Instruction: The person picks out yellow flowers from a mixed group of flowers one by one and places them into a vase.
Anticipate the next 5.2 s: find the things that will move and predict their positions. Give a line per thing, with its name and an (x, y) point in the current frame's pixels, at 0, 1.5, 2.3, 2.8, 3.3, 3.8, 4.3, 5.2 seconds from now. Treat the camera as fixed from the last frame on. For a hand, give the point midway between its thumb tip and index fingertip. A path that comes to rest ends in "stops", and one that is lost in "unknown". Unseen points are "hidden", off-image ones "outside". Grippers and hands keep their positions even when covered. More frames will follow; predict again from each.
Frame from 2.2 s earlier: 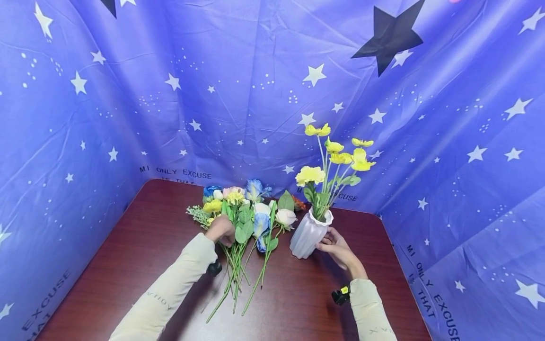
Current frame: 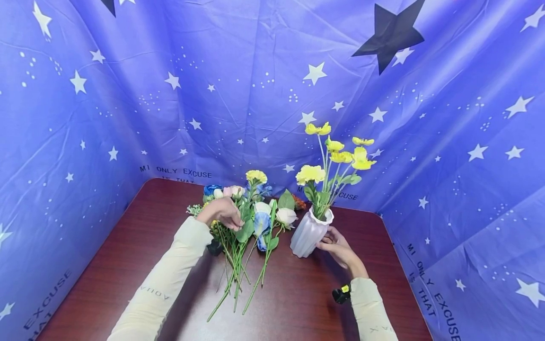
yellow carnation: (255, 179) (283, 144) (266, 99) (280, 87) (316, 97) (316, 117) (327, 129) (328, 137)
left hand: (249, 226) (276, 207) (285, 169) (294, 160) (308, 166) (312, 181) (319, 190) (322, 197)

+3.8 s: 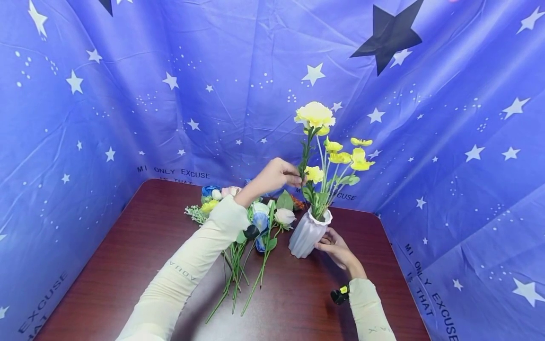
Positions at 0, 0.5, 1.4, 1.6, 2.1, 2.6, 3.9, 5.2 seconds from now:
yellow carnation: (314, 117) (326, 129) (327, 138) (328, 138) (332, 144) (334, 152) (329, 159) (309, 164)
left hand: (311, 182) (317, 191) (320, 197) (321, 199) (322, 203) (323, 210) (327, 215) (320, 208)

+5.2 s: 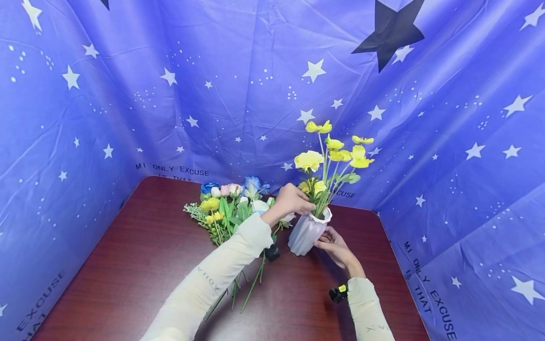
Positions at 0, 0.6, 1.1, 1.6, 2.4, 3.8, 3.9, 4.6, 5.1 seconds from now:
left hand: (320, 206) (320, 207) (318, 207) (318, 209) (304, 213) (223, 215) (221, 219) (223, 236) (225, 235)

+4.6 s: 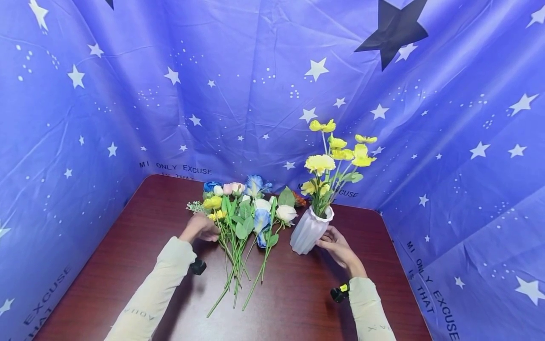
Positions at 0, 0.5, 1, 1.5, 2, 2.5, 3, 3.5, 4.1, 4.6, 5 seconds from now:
yellow poppy: (213, 203) (213, 202) (212, 201) (228, 189) (247, 183) (257, 177) (272, 166) (289, 153) (296, 127) (307, 127) (323, 138)
left hand: (225, 234) (227, 233) (225, 230) (237, 224) (250, 217) (261, 211) (278, 206) (298, 197) (317, 174) (326, 171) (333, 177)

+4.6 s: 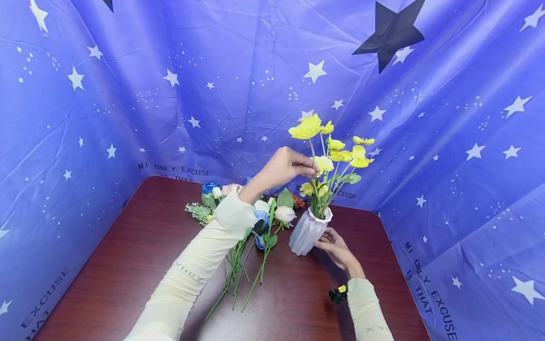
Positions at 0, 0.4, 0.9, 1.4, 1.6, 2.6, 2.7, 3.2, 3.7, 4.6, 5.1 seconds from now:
yellow poppy: (306, 128) (321, 140) (334, 151) (342, 162) (346, 162) (352, 170) (352, 172) (351, 176) (352, 182) (348, 180) (346, 180)
left hand: (325, 171) (332, 178) (337, 188) (343, 193) (346, 192) (343, 196) (342, 198) (342, 200) (343, 203) (338, 203) (336, 205)

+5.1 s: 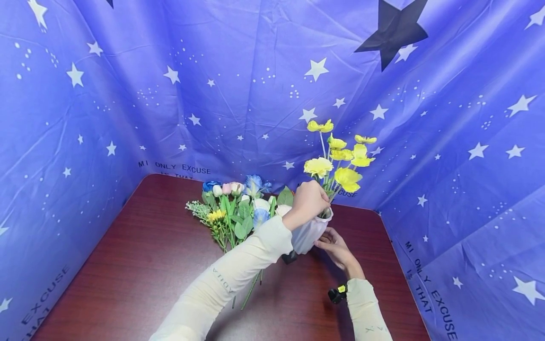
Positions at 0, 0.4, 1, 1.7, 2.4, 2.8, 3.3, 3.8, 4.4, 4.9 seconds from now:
left hand: (337, 204) (336, 205) (323, 207) (277, 201) (243, 213) (232, 222) (228, 231) (232, 247) (230, 251) (231, 252)

